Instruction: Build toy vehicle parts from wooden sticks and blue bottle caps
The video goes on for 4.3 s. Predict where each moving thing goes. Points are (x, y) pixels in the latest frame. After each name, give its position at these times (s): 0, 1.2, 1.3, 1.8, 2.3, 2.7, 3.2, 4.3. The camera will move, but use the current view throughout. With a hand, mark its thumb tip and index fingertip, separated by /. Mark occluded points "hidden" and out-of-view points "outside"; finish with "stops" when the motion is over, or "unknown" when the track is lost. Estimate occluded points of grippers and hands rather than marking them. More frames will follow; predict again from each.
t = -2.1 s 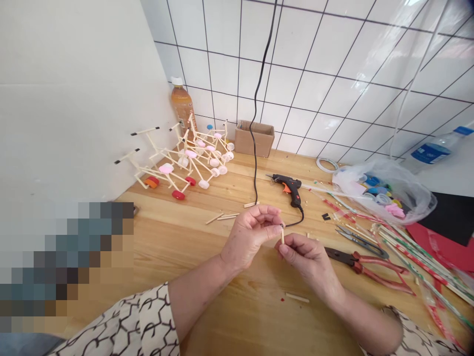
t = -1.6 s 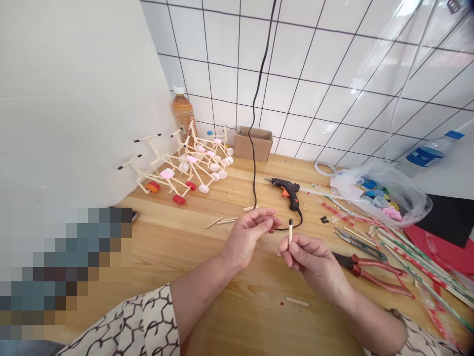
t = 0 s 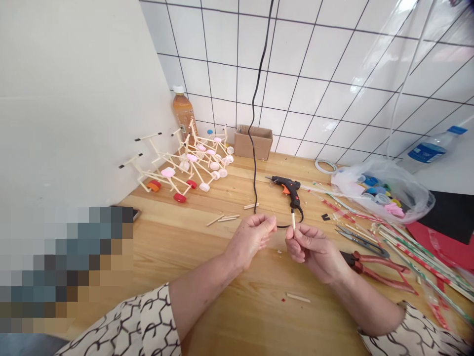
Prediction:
short wooden stick with black tip: (293, 222) (289, 222) (289, 222) (295, 218) (294, 217) (289, 221) (281, 235) (286, 243)
left hand: (281, 217)/(272, 233) (281, 228)/(279, 233) (277, 225)/(274, 236) (287, 251)/(279, 251) (290, 265)/(291, 270) (280, 228)/(280, 220) (283, 227)/(281, 227) (288, 240)/(288, 239)
right hand: (293, 231)/(289, 239) (288, 232)/(282, 236) (289, 232)/(283, 236) (293, 227)/(288, 230) (294, 225)/(289, 228) (289, 231)/(283, 234) (282, 241)/(279, 242) (287, 248)/(288, 257)

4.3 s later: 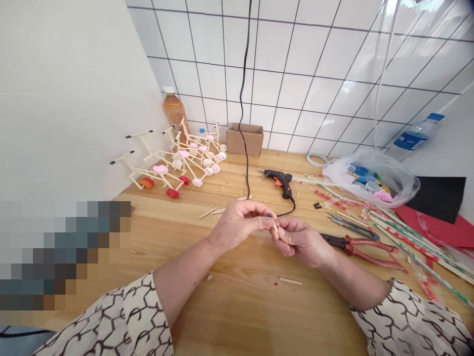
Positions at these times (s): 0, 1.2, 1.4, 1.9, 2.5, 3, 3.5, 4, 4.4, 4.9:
short wooden stick with black tip: (275, 225) (270, 208) (267, 212) (273, 225) (277, 228) (278, 226) (276, 224) stops
small black paper strip: (317, 206) (317, 206) (317, 206) (317, 206) (317, 205) (310, 196) (277, 217) stops
left hand: (276, 221)/(276, 221) (266, 204)/(260, 209) (259, 203)/(264, 206) (269, 228)/(277, 227) (276, 230)/(280, 231) (280, 228)/(280, 228) (279, 226)/(277, 218) (280, 226)/(277, 223) stops
right hand: (276, 230)/(278, 240) (275, 216)/(278, 221) (275, 217)/(277, 221) (271, 226)/(275, 236) (320, 200)/(315, 204) (311, 197)/(311, 202) (278, 218)/(283, 223) stops

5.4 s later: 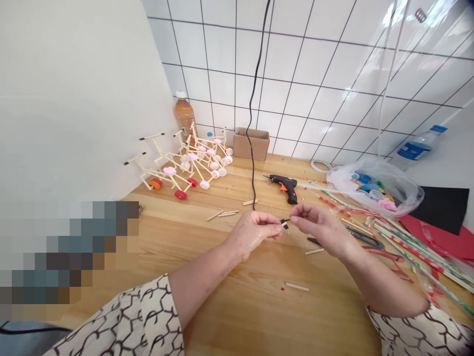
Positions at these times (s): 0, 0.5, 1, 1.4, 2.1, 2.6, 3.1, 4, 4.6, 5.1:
short wooden stick with black tip: (281, 228) (269, 228) stops
black hot glue gun with orange trigger: (285, 183) (287, 182) (291, 171) (289, 158) (344, 212) (334, 229) (330, 232) stops
right hand: (290, 215)/(292, 218) (287, 191)/(290, 189) (293, 177)/(295, 179) (293, 169)/(295, 174) (338, 238)/(335, 232) (331, 255)/(328, 241) (329, 256)/(323, 241) stops

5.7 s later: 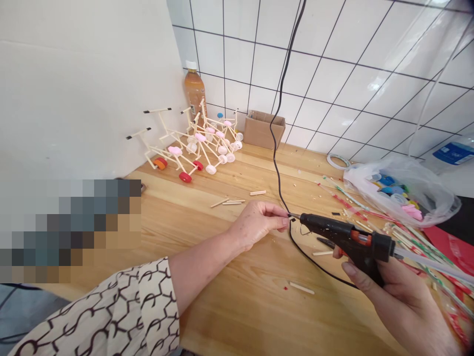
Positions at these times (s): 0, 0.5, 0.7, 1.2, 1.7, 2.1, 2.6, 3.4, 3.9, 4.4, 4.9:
short wooden stick with black tip: (282, 223) (282, 223) (282, 223) (285, 224) (288, 225) (291, 225) (296, 228) (296, 230) (297, 229) (300, 239) (299, 238)
small black paper strip: (291, 218) (291, 217) (291, 217) (294, 218) (297, 220) (300, 221) (301, 224) (301, 228) (303, 230) (303, 239) (300, 238)
black hot glue gun with orange trigger: (350, 238) (355, 236) (349, 237) (349, 200) (319, 190) (313, 193) stops
left hand: (292, 222)/(291, 220) (292, 221)/(290, 218) (292, 220)/(289, 216) (299, 223)/(292, 220) (301, 223)/(296, 223) (300, 223)/(299, 225) (302, 226)/(303, 231) (303, 228)/(304, 235) (301, 229)/(303, 238) (298, 236)/(304, 247) (295, 235)/(304, 243)
right hand: (344, 261)/(337, 246) (348, 259)/(342, 246) (343, 260)/(337, 248) (345, 215)/(343, 216) (322, 199)/(319, 202) (319, 205)/(319, 199) (304, 228)/(304, 224) (303, 232)/(305, 225) (308, 233)/(305, 226) (305, 235)/(302, 232) (302, 238)/(300, 232)

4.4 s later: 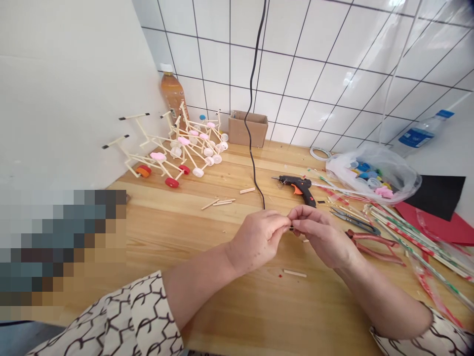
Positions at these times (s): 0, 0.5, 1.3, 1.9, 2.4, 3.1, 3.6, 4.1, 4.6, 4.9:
short wooden stick with black tip: (289, 227) (287, 227) (285, 222) (284, 221) (285, 221) (286, 223) (285, 223) (284, 221) (283, 221) (279, 217)
small black paper strip: (291, 227) (289, 227) (287, 221) (287, 221) (288, 221) (288, 222) (288, 223) (286, 220) (286, 220) (284, 215)
left hand: (286, 225)/(293, 235) (284, 225)/(293, 232) (283, 221)/(290, 224) (286, 221)/(289, 225) (284, 220)/(291, 223) (278, 221)/(291, 228) (286, 225)/(294, 231) (285, 222)/(291, 219) (284, 222)/(290, 223) (284, 217)/(283, 216)
right hand: (293, 223)/(290, 221) (291, 227)/(288, 222) (286, 226)/(283, 223) (285, 225)/(287, 231) (287, 225)/(289, 229) (289, 222)/(287, 230) (287, 222)/(286, 232) (287, 224)/(286, 229) (286, 225)/(287, 230) (307, 196)/(305, 200)

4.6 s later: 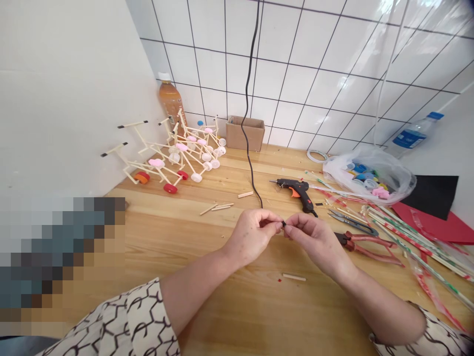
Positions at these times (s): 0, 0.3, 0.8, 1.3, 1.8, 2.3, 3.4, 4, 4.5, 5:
short wooden stick with black tip: (281, 224) (277, 221) (272, 215) (264, 216) (262, 212) (265, 214) (266, 215) (266, 215) (260, 211) (261, 213)
small black paper strip: (284, 223) (282, 219) (277, 212) (272, 205) (269, 203) (273, 206) (275, 207) (275, 206) (267, 200) (268, 201)
black hot glue gun with orange trigger: (296, 187) (296, 187) (294, 186) (307, 170) (318, 165) (314, 169) (309, 172) (311, 171) (326, 195) (324, 209)
left hand: (282, 225)/(288, 226) (282, 220)/(281, 220) (278, 213)/(278, 214) (270, 209)/(270, 209) (273, 205)/(269, 206) (275, 208)/(274, 207) (278, 210)/(277, 208) (277, 207)/(276, 207) (270, 203)/(269, 201) (271, 207)/(269, 203)
right hand: (284, 228)/(285, 234) (304, 199)/(303, 203) (296, 191)/(300, 199) (309, 177)/(311, 188) (315, 175)/(318, 187) (311, 180)/(314, 192) (308, 182)/(313, 194) (307, 183)/(311, 190) (323, 212)/(315, 208) (318, 230)/(314, 221)

